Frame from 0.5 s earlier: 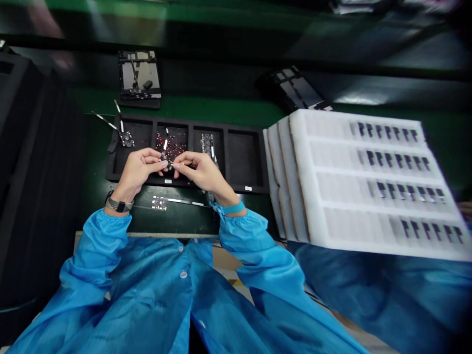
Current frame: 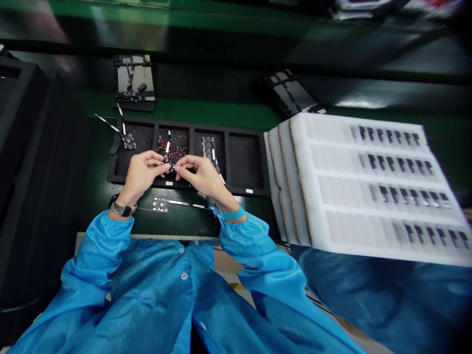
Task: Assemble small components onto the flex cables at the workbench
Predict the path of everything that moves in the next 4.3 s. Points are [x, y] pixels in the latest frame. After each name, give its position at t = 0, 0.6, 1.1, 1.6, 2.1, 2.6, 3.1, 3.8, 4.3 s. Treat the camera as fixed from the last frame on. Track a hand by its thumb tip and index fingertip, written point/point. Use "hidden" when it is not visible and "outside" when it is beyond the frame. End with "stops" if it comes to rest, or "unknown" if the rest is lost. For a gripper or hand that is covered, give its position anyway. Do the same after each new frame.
flex cable with small circuit board: [169, 163] [169, 166] [159, 108] [290, 53] [282, 86] hidden hidden hidden hidden
left hand: [176, 166]/[164, 162] [177, 170]/[165, 163] [166, 110]/[172, 93] [281, 72]/[281, 76] [277, 86]/[279, 82] [149, 206]/[152, 197] [153, 207]/[156, 203] [157, 206]/[155, 209] [153, 205]/[154, 199]
right hand: [171, 167]/[175, 172] [170, 170]/[174, 172] [232, 147]/[236, 139] [253, 140]/[246, 134] [254, 139]/[253, 132] [212, 155]/[217, 146] [186, 165]/[188, 160] [186, 162]/[187, 165] [187, 166]/[187, 169]

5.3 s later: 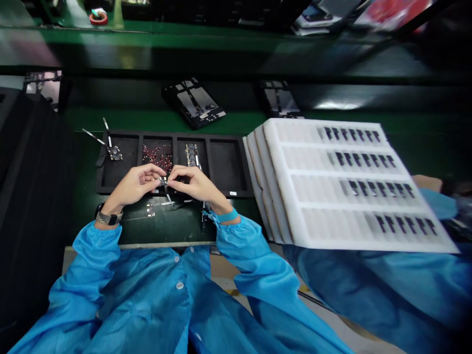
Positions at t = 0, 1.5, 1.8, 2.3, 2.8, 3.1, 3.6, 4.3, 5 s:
flex cable with small circuit board: [164, 183] [164, 187] [163, 187] [145, 172] [116, 170] [117, 169] [118, 168] [120, 167] [113, 164]
left hand: [166, 184]/[166, 178] [164, 185]/[168, 183] [165, 185]/[168, 183] [148, 173]/[151, 164] [117, 163]/[120, 157] [116, 165]/[120, 157] [118, 164]/[122, 156] [120, 163]/[123, 156] [113, 163]/[115, 155]
right hand: [165, 184]/[168, 187] [164, 187]/[167, 190] [164, 188]/[167, 189] [171, 170]/[171, 170] [160, 165]/[153, 163] [157, 163]/[154, 165] [155, 159]/[155, 161] [156, 159]/[153, 159] [157, 164]/[155, 166]

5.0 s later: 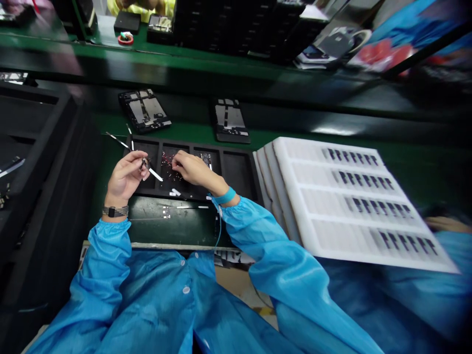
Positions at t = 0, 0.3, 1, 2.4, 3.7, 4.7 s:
flex cable with small circuit board: [145, 163] [141, 161] [136, 153] [174, 170] [167, 91] [183, 112]
left hand: [144, 162]/[145, 156] [140, 160]/[140, 154] [138, 154]/[131, 151] [179, 172]/[169, 167] [179, 107]/[183, 95] [181, 120]/[183, 118]
right hand: [175, 168]/[172, 170] [176, 172]/[172, 175] [174, 169]/[171, 172] [175, 176]/[178, 179] [207, 170]/[210, 156] [206, 165]/[210, 163]

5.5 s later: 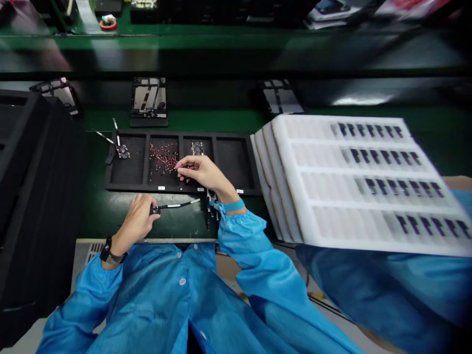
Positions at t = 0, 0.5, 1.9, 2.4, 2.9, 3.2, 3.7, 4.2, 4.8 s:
flex cable with small circuit board: [154, 209] [152, 209] [152, 190] [165, 186] [165, 186] [165, 187] [165, 190] [146, 173] [114, 155]
left hand: [156, 214]/[154, 210] [156, 212]/[159, 207] [153, 194]/[156, 188] [165, 186]/[168, 182] [165, 186]/[168, 184] [164, 188]/[166, 185] [166, 191]/[164, 184] [146, 176]/[146, 169] [113, 158]/[109, 151]
right hand: [174, 172]/[177, 171] [171, 172]/[173, 174] [169, 183]/[173, 184] [165, 189]/[169, 190] [167, 189]/[170, 191] [166, 191]/[170, 192] [164, 194]/[169, 192] [179, 163]/[178, 165] [156, 179]/[155, 180]

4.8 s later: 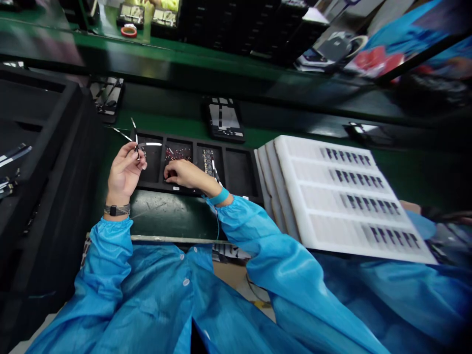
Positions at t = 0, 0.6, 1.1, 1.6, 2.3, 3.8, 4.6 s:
flex cable with small circuit board: [140, 149] [152, 158] [168, 168] [174, 168] [175, 171] [178, 112] hidden
left hand: [140, 152]/[135, 145] [157, 162]/[151, 152] [173, 169]/[165, 163] [179, 170]/[169, 165] [181, 172]/[172, 167] [177, 123]/[180, 119] [141, 220]/[143, 208]
right hand: [169, 179]/[167, 180] [175, 173]/[174, 175] [179, 176]/[179, 179] [178, 173]/[179, 177] [178, 173]/[179, 177] [226, 154]/[221, 152] [169, 200]/[165, 194]

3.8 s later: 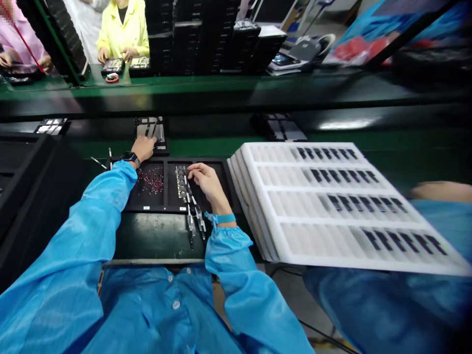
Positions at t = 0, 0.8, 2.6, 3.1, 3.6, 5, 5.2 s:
bunch of flex cables: outside outside hidden [139, 217] [144, 222] [134, 228] [134, 228]
left hand: [150, 150]/[155, 146] [106, 245]/[110, 233] unknown
right hand: [192, 172]/[188, 171] [143, 222]/[139, 216] [252, 295]/[248, 301] [260, 280]/[264, 284] unknown

